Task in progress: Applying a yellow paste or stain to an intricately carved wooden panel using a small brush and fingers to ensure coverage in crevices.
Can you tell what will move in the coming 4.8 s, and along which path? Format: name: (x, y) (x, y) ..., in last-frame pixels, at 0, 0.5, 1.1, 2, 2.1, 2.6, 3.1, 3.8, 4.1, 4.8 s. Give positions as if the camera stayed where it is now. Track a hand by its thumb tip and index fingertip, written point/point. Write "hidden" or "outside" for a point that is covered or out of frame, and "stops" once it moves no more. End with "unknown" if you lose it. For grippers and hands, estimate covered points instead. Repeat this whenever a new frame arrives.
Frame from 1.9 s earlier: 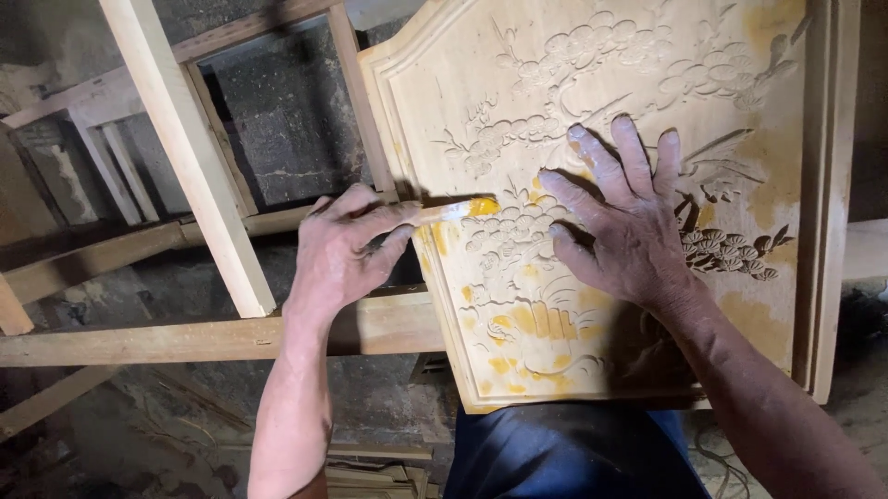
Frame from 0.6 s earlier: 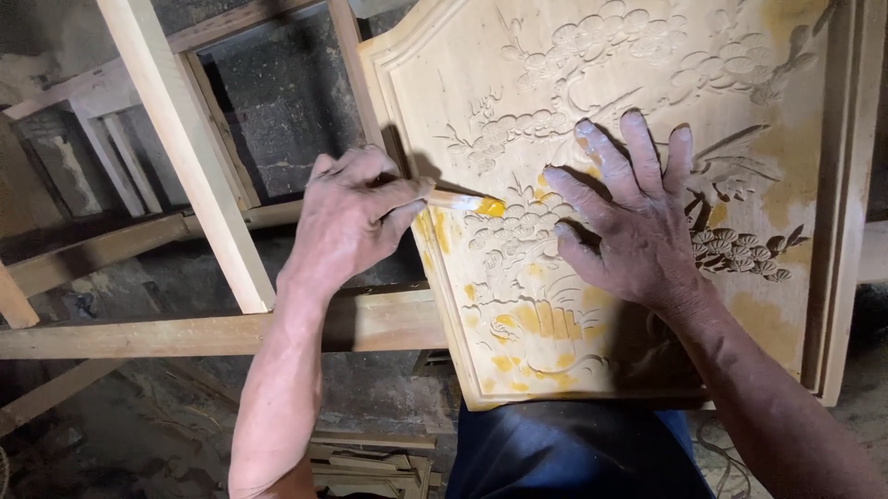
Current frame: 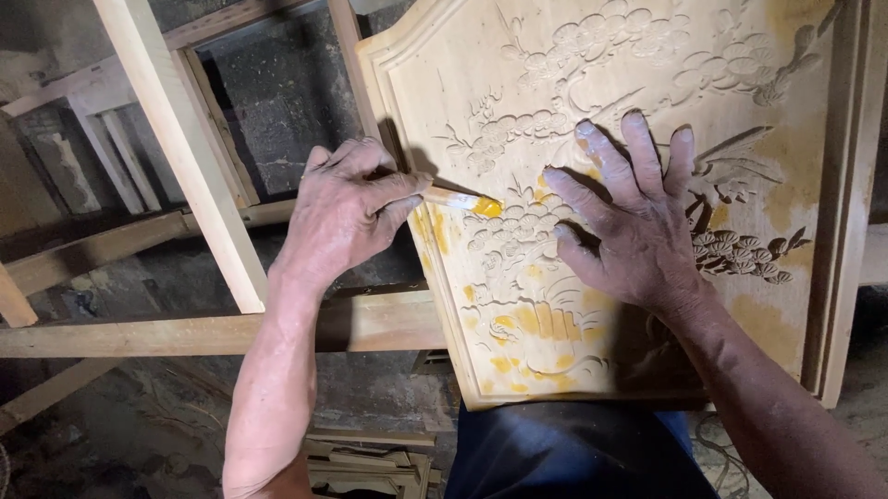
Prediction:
small yellow-tipped wooden brush: (443, 197) (435, 183) (445, 196) (466, 199) (464, 192) (451, 184) (479, 171) (502, 167) (502, 159) (409, 210)
left hand: (421, 200)/(430, 180) (408, 185)/(404, 166) (420, 201)/(440, 183) (451, 194)/(443, 177) (444, 182)/(453, 169) (439, 177)/(424, 167) (453, 179)/(461, 158) (465, 162)/(482, 164) (486, 167)/(461, 169) (390, 242)/(383, 216)
right hand: (566, 223)/(551, 179) (567, 221)/(553, 180) (565, 223)/(552, 178) (566, 222)/(551, 179) (565, 221)/(551, 179) (568, 220)/(565, 186) (564, 222)/(578, 190) (562, 227)/(576, 191) (559, 231)/(572, 196) (565, 227)/(585, 198)

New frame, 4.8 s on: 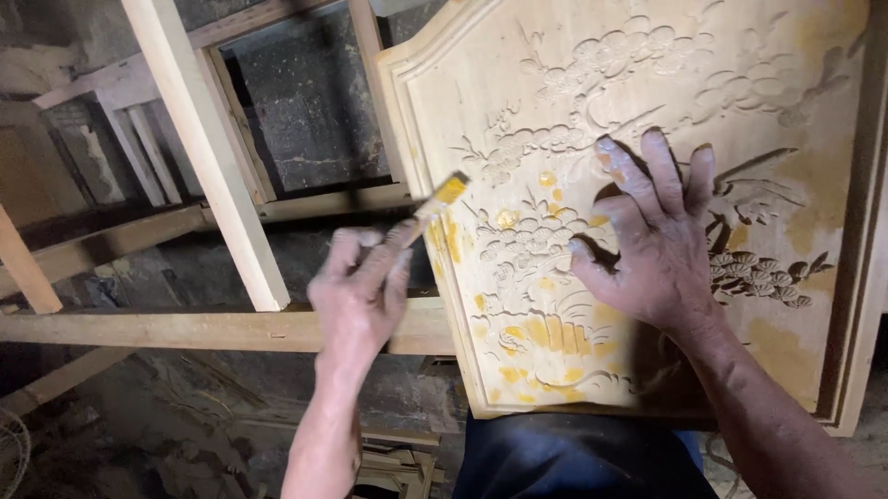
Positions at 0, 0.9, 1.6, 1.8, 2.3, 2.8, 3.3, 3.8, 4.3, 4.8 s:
small yellow-tipped wooden brush: (423, 218) (440, 200) (448, 218) (450, 212) (441, 214) (430, 202) (425, 183) (432, 172) (415, 187) (421, 224)
left hand: (403, 249)/(397, 223) (418, 232)/(413, 222) (431, 260)/(432, 253) (418, 255)/(432, 217) (407, 240)/(425, 201) (388, 220)/(425, 197) (417, 184)/(420, 164) (423, 165)/(405, 146) (425, 187)/(397, 138) (426, 224)/(393, 190)

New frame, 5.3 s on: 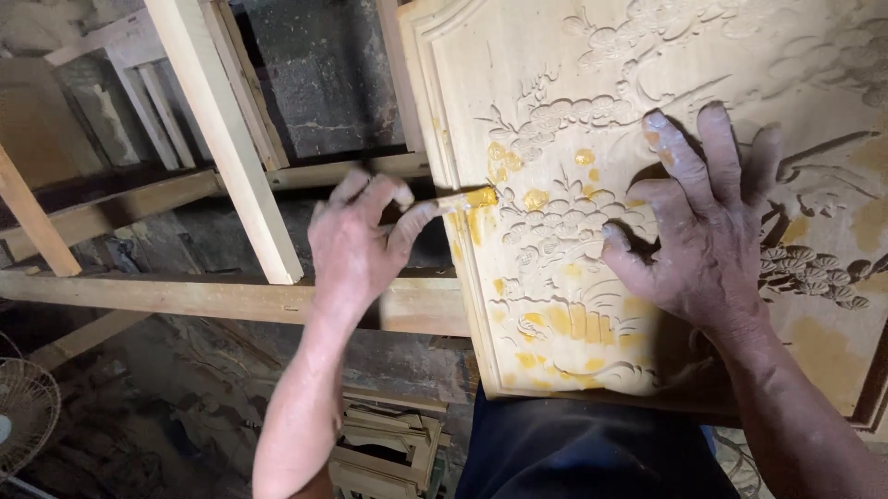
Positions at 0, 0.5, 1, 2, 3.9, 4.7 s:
small yellow-tipped wooden brush: (444, 205) (454, 226) (455, 227) (464, 233) (463, 223) (470, 247)
left hand: (434, 208)/(405, 195) (445, 244)/(424, 246) (439, 247)/(429, 244) (452, 255)/(448, 236) (434, 250)/(440, 220) (455, 279)/(445, 267)

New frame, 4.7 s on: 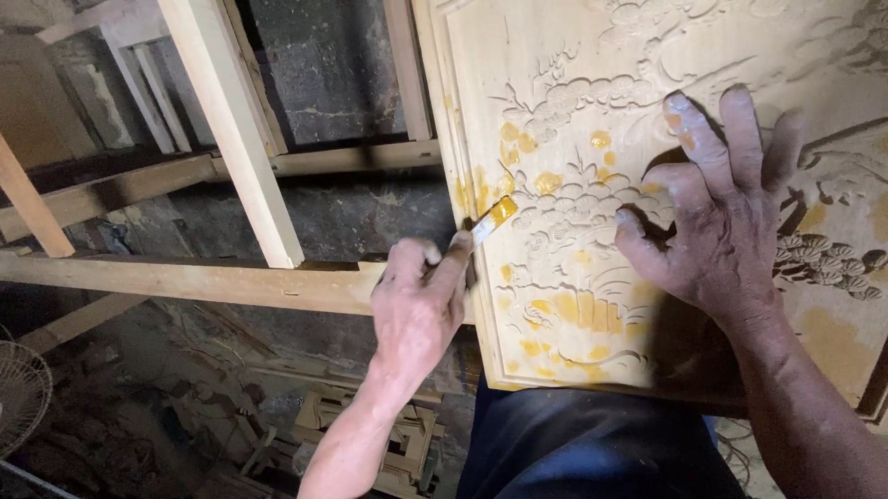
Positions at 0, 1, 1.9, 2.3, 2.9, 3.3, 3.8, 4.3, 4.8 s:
small yellow-tipped wooden brush: (480, 230) (485, 237) (464, 236) (470, 229) (481, 243) (475, 230) (492, 263) (486, 240) (482, 222)
left hand: (465, 263)/(455, 251) (501, 281)/(473, 246) (466, 288)/(445, 255) (472, 281)/(465, 242) (485, 301)/(477, 265) (478, 284)/(470, 244) (498, 299)/(483, 272) (493, 279)/(473, 251) (490, 268)/(471, 238)

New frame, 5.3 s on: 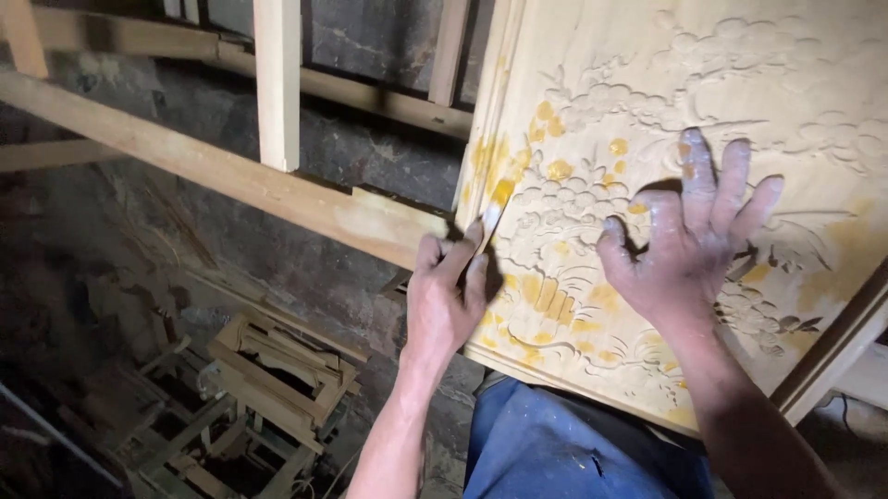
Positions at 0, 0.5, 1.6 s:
small yellow-tipped wooden brush: (490, 222) (485, 208) (495, 194)
left hand: (480, 255)/(476, 224) (463, 251)/(457, 216) (479, 243)/(479, 200)

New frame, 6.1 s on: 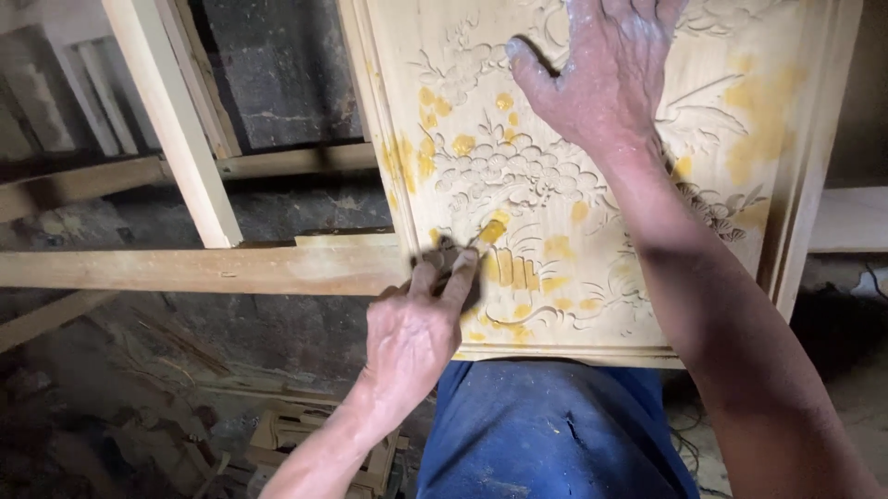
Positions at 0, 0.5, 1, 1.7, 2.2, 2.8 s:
small yellow-tipped wooden brush: (477, 244) (469, 242) (487, 224) (385, 112) (327, 128) (350, 161)
left hand: (453, 282)/(463, 249) (433, 274)/(461, 241) (478, 268)/(483, 236) (389, 160)/(368, 118) (340, 168)/(317, 138) (362, 199)/(346, 169)

